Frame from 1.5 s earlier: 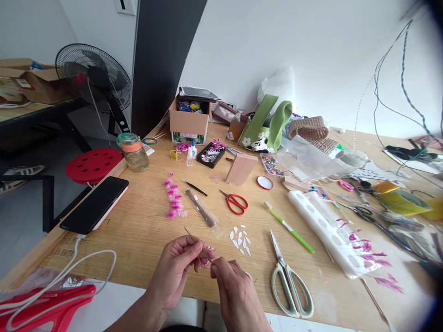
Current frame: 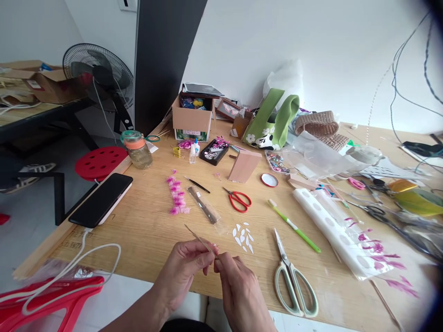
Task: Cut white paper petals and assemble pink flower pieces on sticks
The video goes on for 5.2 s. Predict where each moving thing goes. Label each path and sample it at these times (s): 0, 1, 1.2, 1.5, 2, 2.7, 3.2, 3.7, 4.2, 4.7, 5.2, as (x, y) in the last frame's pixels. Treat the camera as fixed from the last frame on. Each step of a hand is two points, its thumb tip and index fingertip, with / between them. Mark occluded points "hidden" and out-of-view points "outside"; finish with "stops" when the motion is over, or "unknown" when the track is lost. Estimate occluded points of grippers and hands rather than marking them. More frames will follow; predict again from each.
thin brown stick with looped end: (206, 246) (197, 245) (196, 240) (196, 235) (192, 233) (188, 235) (187, 238) (188, 242) (183, 244) (187, 246) (190, 244)
left hand: (217, 255)/(220, 255) (207, 247)/(206, 255) (204, 243)/(202, 249) (201, 234)/(201, 239) (185, 217)/(184, 224) (182, 222)/(181, 228) (182, 225)/(180, 230) (187, 230)/(188, 238) (182, 228)/(182, 235) (187, 232)/(188, 239) (191, 229)/(192, 232)
right hand: (225, 266)/(214, 275) (218, 264)/(206, 270) (215, 262)/(203, 268) (209, 250)/(202, 262) (205, 227)/(195, 235) (202, 229)/(196, 240) (201, 239)/(203, 250) (198, 245)/(200, 255) (214, 239)/(218, 250) (199, 242)/(202, 252) (200, 237)/(202, 247)

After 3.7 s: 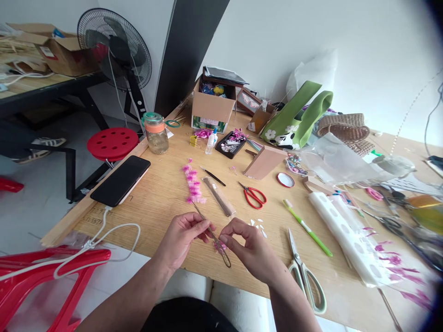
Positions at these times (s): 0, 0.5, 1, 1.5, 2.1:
left hand: (213, 221)/(211, 229) (207, 219)/(205, 225) (214, 223)/(212, 230) (217, 220)/(216, 223) (220, 222)/(219, 220)
right hand: (221, 236)/(222, 246) (240, 233)/(241, 243) (225, 234)/(225, 244) (225, 229)/(225, 239) (230, 225)/(229, 237)

